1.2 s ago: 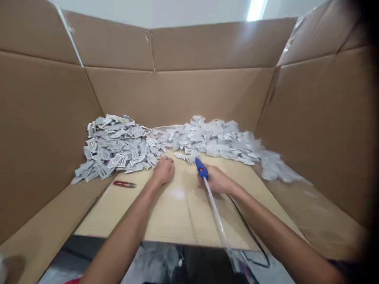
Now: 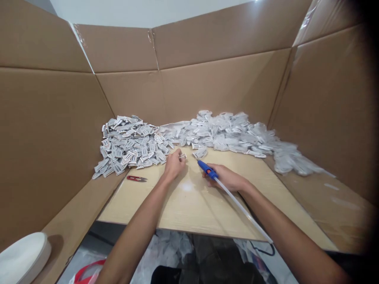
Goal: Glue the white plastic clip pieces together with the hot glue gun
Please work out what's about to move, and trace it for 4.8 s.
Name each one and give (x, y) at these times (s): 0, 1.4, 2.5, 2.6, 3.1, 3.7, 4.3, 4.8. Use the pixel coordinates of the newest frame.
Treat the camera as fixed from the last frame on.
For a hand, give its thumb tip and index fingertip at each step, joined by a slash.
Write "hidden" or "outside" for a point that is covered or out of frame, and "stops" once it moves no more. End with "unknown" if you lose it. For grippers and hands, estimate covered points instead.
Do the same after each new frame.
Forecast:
blue hot glue gun: (207, 169) (221, 155) (215, 159) (215, 159) (215, 159) (211, 164) (222, 155) (215, 160)
white plastic clip piece: (182, 157) (200, 159) (195, 159) (196, 159) (196, 159) (194, 159) (191, 160) (195, 164)
left hand: (184, 158)/(184, 157) (208, 162)/(203, 157) (201, 160)/(198, 157) (202, 160)/(199, 157) (202, 161)/(199, 159) (200, 161)/(198, 160) (194, 154)/(191, 158) (195, 157)/(195, 159)
right hand: (211, 184)/(207, 177) (209, 161)/(211, 160) (207, 158)/(207, 166) (207, 158)/(209, 167) (207, 159)/(214, 172) (202, 166)/(207, 171) (213, 154)/(215, 163) (208, 162)/(211, 169)

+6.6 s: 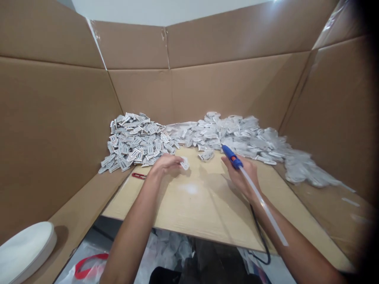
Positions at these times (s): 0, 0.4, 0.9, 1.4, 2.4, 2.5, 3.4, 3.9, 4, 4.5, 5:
blue hot glue gun: (232, 157) (234, 158) (234, 158) (235, 156) (244, 168) (248, 172) (246, 174) stops
white plastic clip piece: (206, 155) (206, 155) (211, 153) (214, 163) (209, 163) stops
translucent white backing sheet: hidden hidden hidden hidden (182, 170) (186, 190) hidden hidden hidden hidden hidden
left hand: (185, 158)/(180, 158) (194, 152)/(193, 148) (202, 152)/(201, 153) (210, 158)/(207, 158) (179, 148)/(177, 158) (183, 157)/(182, 165) (219, 174)/(224, 154) (215, 162)/(214, 168) (202, 148)/(207, 154) (201, 156)/(198, 150) (211, 156)/(209, 152)
right hand: (223, 158)/(231, 166) (226, 156)/(229, 166) (221, 160)/(224, 163) (219, 158)/(224, 164) (239, 177)/(244, 174) (244, 181)/(252, 176) (202, 157)/(205, 155) (281, 116)/(273, 121) (284, 125)/(282, 127) (248, 148)/(249, 150) (208, 145)/(210, 151)

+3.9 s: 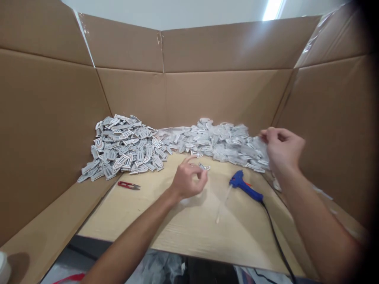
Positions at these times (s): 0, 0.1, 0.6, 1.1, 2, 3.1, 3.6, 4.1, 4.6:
white plastic clip piece: hidden hidden hidden (202, 167) (195, 165) (195, 160) stops
left hand: (208, 171)/(207, 177) (196, 157)/(200, 162) (194, 163)/(191, 156) (204, 164)/(203, 160) (191, 160)/(190, 162) (180, 160)/(181, 161) (185, 163)/(185, 164) stops
right hand: (272, 128)/(264, 132) (274, 136)/(271, 138) (239, 156)/(240, 158) (202, 152)/(203, 158) (197, 166)/(198, 160) (202, 171)/(201, 167) (219, 148)/(221, 150) (203, 212)/(198, 209) (226, 154)/(229, 156)

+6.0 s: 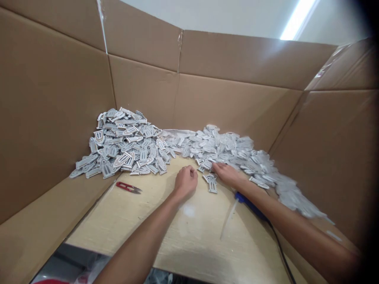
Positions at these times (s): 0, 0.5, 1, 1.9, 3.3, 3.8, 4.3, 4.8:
translucent white backing sheet: hidden hidden hidden hidden hidden (208, 152) (223, 147) hidden
left hand: (194, 173)/(195, 176) (194, 172)/(195, 175) (192, 171)/(194, 174) (186, 168)/(188, 170) stops
right hand: (216, 170)/(213, 171) (220, 153)/(219, 155) (222, 149)/(221, 151) (186, 153)/(182, 152) (197, 154)/(194, 150) (210, 147)/(208, 148) (225, 143)/(230, 145) (209, 157)/(207, 153)

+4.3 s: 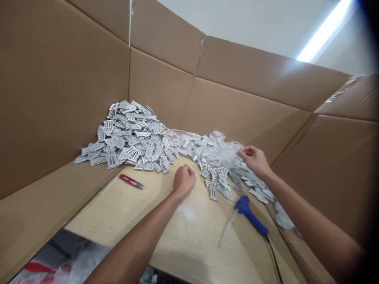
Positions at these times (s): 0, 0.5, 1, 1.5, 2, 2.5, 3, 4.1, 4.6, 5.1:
right hand: (233, 151)/(236, 154) (214, 162)/(212, 158) (220, 152)/(222, 159) (231, 155)/(232, 163) (208, 207)/(200, 207) (220, 157)/(217, 157) (222, 151)/(221, 152) (218, 174)/(213, 169) (223, 167)/(220, 165) (213, 173)/(215, 171)

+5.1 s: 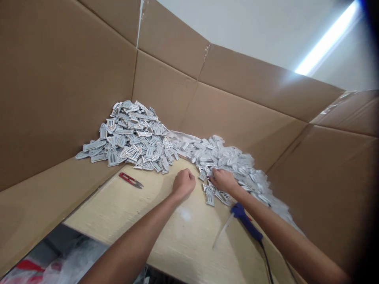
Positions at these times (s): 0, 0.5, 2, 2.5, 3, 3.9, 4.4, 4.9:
translucent white backing sheet: hidden hidden hidden hidden hidden hidden (218, 171) (221, 159)
right hand: (212, 176)/(214, 174) (230, 157)/(229, 160) (225, 157)/(224, 157) (221, 160)/(222, 168) (219, 163)/(217, 165) (220, 177)/(217, 173) (222, 169)/(222, 171) (226, 157)/(226, 161)

